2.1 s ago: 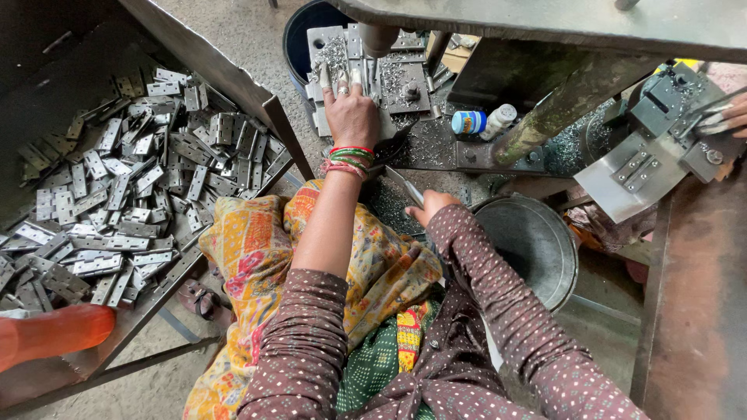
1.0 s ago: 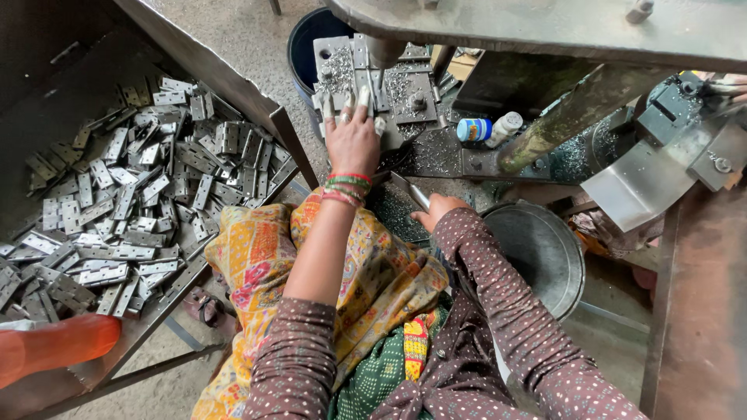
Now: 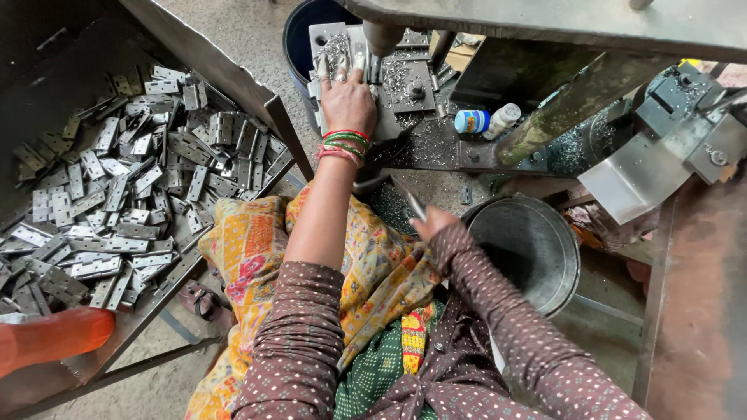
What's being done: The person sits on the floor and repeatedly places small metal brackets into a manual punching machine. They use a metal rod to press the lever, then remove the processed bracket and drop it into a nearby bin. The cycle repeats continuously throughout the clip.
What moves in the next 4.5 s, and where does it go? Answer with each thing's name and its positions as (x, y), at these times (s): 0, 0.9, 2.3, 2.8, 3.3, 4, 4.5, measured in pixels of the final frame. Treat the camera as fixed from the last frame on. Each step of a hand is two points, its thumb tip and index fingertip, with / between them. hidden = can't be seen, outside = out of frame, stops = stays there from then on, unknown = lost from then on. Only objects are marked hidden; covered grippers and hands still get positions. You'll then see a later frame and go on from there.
metal lever handle: (416, 207) (417, 189) (414, 196) (415, 205) (415, 210) (449, 182) (449, 184)
small steel hinge: (365, 64) (375, 107) (370, 90) (369, 80) (363, 58) stops
small steel hinge: hidden hidden hidden hidden hidden (139, 234) (123, 241)
left hand: (362, 91)/(362, 94) (373, 138)/(373, 116) (369, 111)/(367, 111) (370, 114)/(369, 116) (372, 93)/(370, 102) (175, 231)/(146, 231) (146, 246)/(124, 242)
right hand: (413, 222)/(425, 223) (414, 195)/(434, 179) (413, 215)/(432, 207) (410, 220)/(428, 212) (410, 226)/(426, 219) (446, 203)/(469, 198) (446, 206)/(469, 202)

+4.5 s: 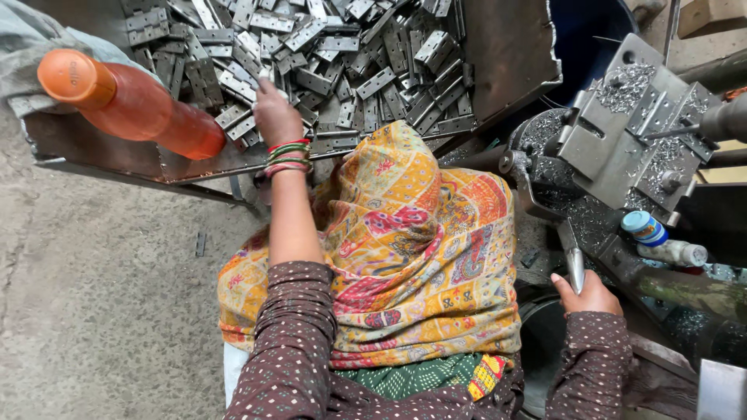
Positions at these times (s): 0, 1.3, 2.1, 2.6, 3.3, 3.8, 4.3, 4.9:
metal lever handle: (574, 264) (542, 288) (539, 243) (515, 252) (534, 244) (522, 250) (521, 253) (530, 245)
small steel hinge: (651, 114) (651, 114) (651, 114) (663, 98) (657, 87) (660, 86) (665, 86) hidden
small steel hinge: (266, 77) (548, 253) (573, 150) (597, 126) (598, 116) (602, 112) (600, 113) (611, 108)
left hand: (279, 97)/(266, 79) (549, 267)/(583, 237) (563, 184)/(563, 173) (595, 158)/(587, 147) (589, 142)/(583, 137) (585, 142)/(581, 138) (582, 148)/(577, 147) (594, 145)/(580, 147)
right hand: (554, 278)/(575, 291) (565, 263)/(565, 254) (512, 259)/(552, 243) (505, 258)/(523, 260) (517, 258)/(542, 262) (506, 258)/(522, 266) (505, 259)/(524, 256) (516, 255)/(535, 259)

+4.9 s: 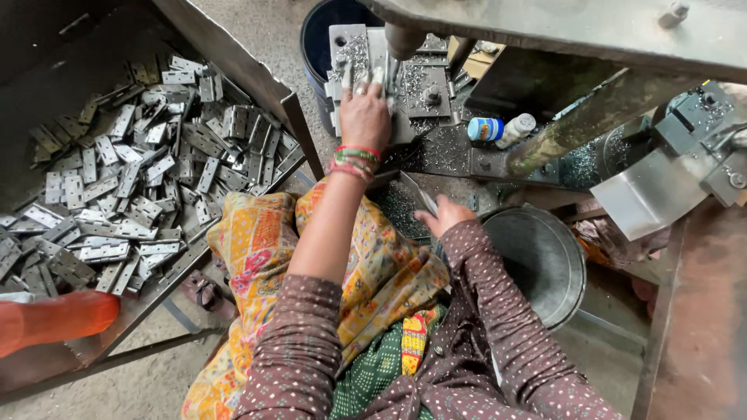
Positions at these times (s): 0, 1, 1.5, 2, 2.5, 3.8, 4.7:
metal lever handle: (426, 201) (426, 194) (423, 212) (423, 215) (425, 211) (455, 188) (454, 193)
small steel hinge: (384, 72) (387, 112) (388, 98) (388, 95) (386, 79) (385, 64) (385, 64)
left hand: (385, 106)/(383, 112) (396, 137)/(376, 122) (388, 121)/(387, 114) (390, 122)/(388, 122) (388, 104)/(385, 100) (190, 195)/(155, 193) (165, 195)/(154, 196)
right hand: (419, 216)/(439, 208) (419, 200)/(437, 183) (416, 226)/(435, 220) (417, 227)/(433, 218) (419, 225)/(434, 222) (448, 207)/(470, 202) (445, 211)/(468, 206)

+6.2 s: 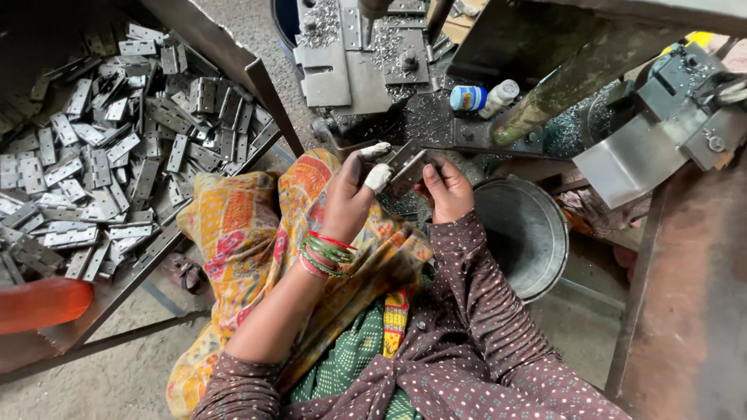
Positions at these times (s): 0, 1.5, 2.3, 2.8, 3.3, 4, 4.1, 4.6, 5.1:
metal lever handle: (420, 190) (409, 170) (409, 168) (409, 171) (409, 171) (405, 167) (405, 168) (408, 168) (411, 170)
small steel hinge: (360, 27) (360, 27) (352, 7) outside hidden hidden hidden hidden hidden
small steel hinge: (404, 167) (361, 74) (359, 47) (356, 34) (359, 40) (357, 70) (357, 70) (361, 61) (362, 50)
left hand: (380, 173)/(381, 152) (368, 103)/(366, 95) (367, 76)/(367, 78) (361, 71)/(362, 76) (361, 81)/(363, 90) (363, 83)/(360, 67) (354, 90)/(342, 59) (364, 86)/(362, 83) (364, 77)/(364, 78)
right hand: (430, 168)/(426, 159) (407, 192)/(427, 186) (405, 192)/(426, 187) (403, 192)/(425, 187) (402, 189)/(424, 187) (399, 184)/(421, 176) (399, 185)/(422, 178) (402, 187)/(425, 179) (405, 195)/(425, 189)

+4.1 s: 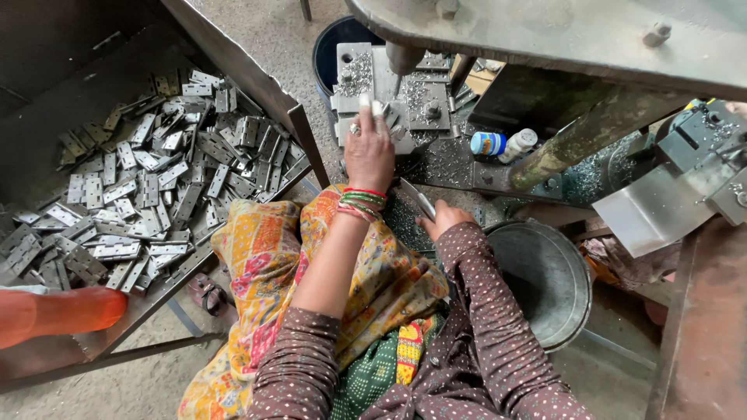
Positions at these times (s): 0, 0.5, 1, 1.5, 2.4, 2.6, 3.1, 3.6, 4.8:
metal lever handle: (425, 205) (427, 206) (430, 208) (430, 210) (452, 203) (458, 205) (460, 206) (441, 210) (429, 204)
small steel hinge: (385, 117) (389, 109) (390, 99) (388, 87) (387, 79) stops
small steel hinge: hidden hidden hidden hidden hidden (182, 201) (157, 194) (292, 128) (391, 114)
left hand: (381, 132)/(372, 106) (391, 129)/(389, 127) (391, 121)/(390, 122) (389, 124)/(391, 127) (196, 197)/(190, 184) (195, 208)/(197, 201) (180, 210)/(180, 194) (274, 146)/(273, 121) (394, 135)/(390, 131)
right hand: (418, 222)/(441, 216) (421, 224)/(443, 218) (424, 231)/(443, 227) (424, 233)/(445, 230) (443, 220)/(465, 219) (450, 222)/(469, 221) (449, 224)/(470, 224) (432, 226)/(453, 220) (420, 225)/(446, 214)

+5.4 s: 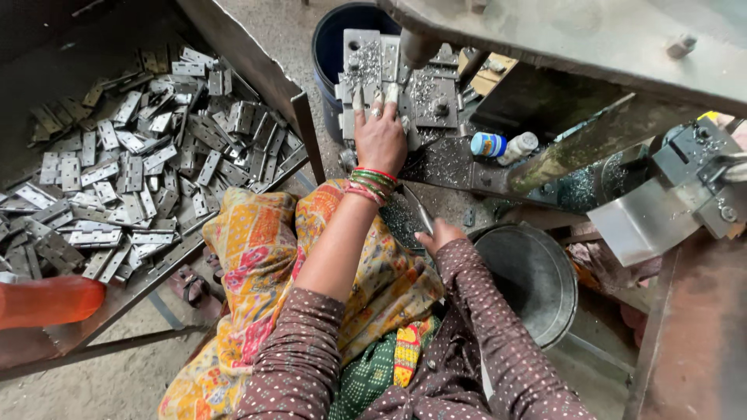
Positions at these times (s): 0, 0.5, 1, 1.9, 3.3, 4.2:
small steel hinge: (394, 62) (393, 60) (391, 46) hidden hidden hidden
small steel hinge: (396, 100) (395, 99) (392, 85) (403, 143) (397, 105) (395, 88)
left hand: (397, 125)/(395, 123) (395, 127)/(394, 126) (394, 127)/(392, 128) (401, 169)/(402, 151) (396, 128)/(391, 124) (395, 118)/(391, 120)

